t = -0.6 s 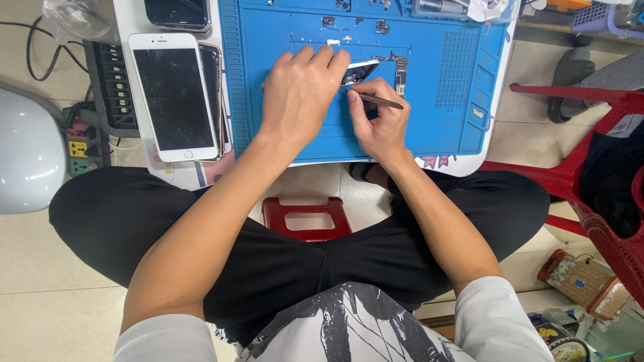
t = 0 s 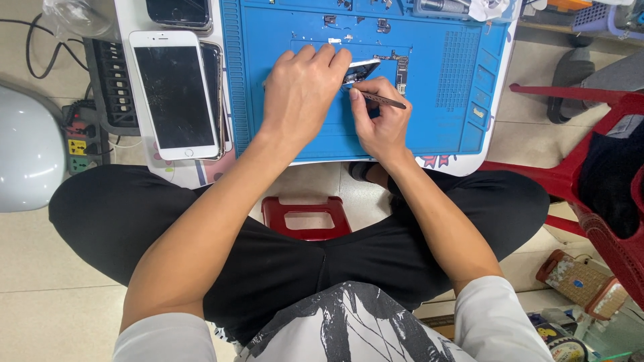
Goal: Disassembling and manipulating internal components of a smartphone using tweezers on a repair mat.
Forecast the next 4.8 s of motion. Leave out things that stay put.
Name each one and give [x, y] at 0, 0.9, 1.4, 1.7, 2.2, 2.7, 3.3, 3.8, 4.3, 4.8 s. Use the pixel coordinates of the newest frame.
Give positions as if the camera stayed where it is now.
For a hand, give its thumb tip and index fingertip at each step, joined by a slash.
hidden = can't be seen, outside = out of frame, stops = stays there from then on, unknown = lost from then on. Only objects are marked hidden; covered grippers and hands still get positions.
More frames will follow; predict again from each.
metal tweezers: [376, 98] [374, 98] [374, 99] [375, 98] [375, 98] [370, 104] [367, 111] [366, 111] [366, 111] [458, 100]
left hand: [308, 74]/[330, 74] [308, 74]/[330, 72] [311, 74]/[331, 72] [310, 73]/[330, 72] [307, 77]/[330, 74] [306, 79]/[331, 72] [305, 77]/[331, 69] [308, 74]/[331, 73] [310, 74]/[331, 73] [297, 85]/[331, 65]
right hand: [356, 89]/[354, 92] [355, 90]/[353, 93] [354, 90]/[354, 93] [355, 90]/[353, 94] [355, 90]/[354, 93] [350, 94]/[348, 96] [350, 98]/[342, 97] [350, 99]/[343, 98] [350, 98]/[343, 97] [433, 86]/[433, 76]

